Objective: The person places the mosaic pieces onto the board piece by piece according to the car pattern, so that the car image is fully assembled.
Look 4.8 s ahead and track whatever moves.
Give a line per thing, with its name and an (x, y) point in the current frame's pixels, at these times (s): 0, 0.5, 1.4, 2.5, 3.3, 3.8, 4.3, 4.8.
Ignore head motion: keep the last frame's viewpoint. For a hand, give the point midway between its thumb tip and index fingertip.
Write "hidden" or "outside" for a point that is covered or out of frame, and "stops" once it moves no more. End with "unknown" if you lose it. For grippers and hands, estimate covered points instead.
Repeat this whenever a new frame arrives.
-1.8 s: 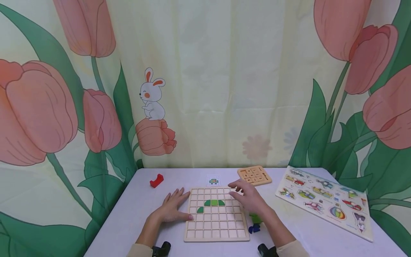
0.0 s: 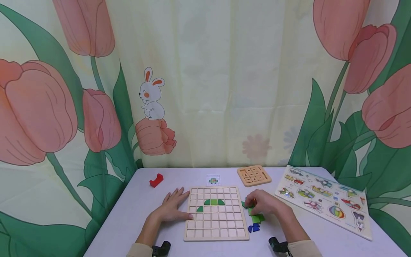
light green square tile: (250, 210) (251, 210) (229, 199) (209, 205) (207, 209) stops
right hand: (250, 213) (251, 214) (231, 201) (211, 209) (208, 212) (211, 207) (227, 195) (242, 189)

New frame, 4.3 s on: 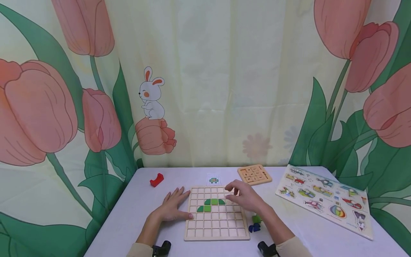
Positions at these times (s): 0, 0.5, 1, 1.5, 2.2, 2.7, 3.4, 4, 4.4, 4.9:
orange square tile: (255, 198) (255, 198) (255, 198) (254, 197) (254, 197) (255, 198) (247, 193) (236, 194) (226, 197) (216, 202)
right hand: (227, 195) (243, 189) (252, 190) (253, 196) (255, 199) (254, 200) (248, 191) (237, 193) (226, 196) (216, 202)

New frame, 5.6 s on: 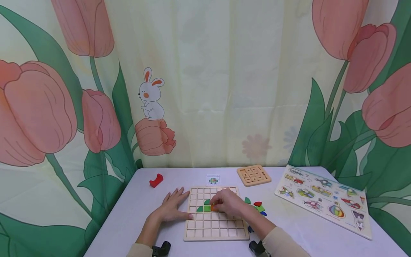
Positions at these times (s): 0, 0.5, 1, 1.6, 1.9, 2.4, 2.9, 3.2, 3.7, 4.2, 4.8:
right hand: (213, 208) (214, 209) (215, 211) (227, 196) (238, 191) (251, 191) (257, 199) (258, 203) (258, 205) (258, 206) (256, 201)

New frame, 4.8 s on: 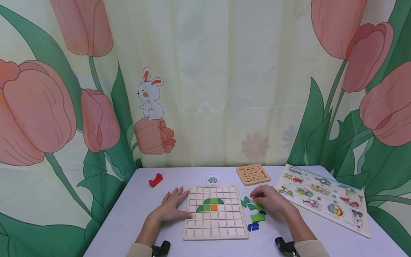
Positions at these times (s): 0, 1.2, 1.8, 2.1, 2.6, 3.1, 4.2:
red quarter-circle tile: (254, 198) (234, 196) (226, 199) (224, 201) (221, 205) (221, 207) (221, 208)
right hand: (255, 200) (233, 198) (225, 198) (223, 199) (221, 204) (220, 207) (223, 205)

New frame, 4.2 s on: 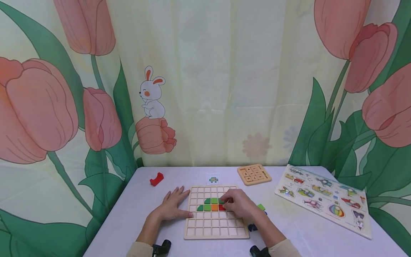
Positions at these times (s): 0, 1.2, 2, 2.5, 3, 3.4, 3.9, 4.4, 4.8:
dark green quarter-circle tile: hidden (248, 199) (247, 199) (248, 198) (246, 196) (238, 195) (230, 201) (229, 206) (229, 207)
right hand: (224, 205) (247, 196) (248, 199) (249, 199) (248, 195) (240, 193) (231, 201) (229, 206) (229, 208)

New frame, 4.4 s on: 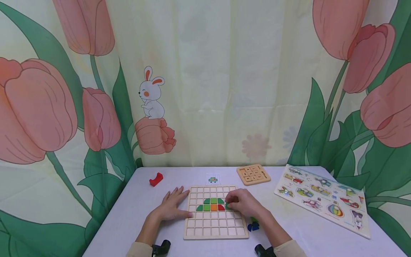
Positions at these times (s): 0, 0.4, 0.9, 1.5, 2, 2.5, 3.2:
right hand: (229, 206) (229, 208) (229, 208) (231, 204) (245, 196) (250, 202) (252, 209)

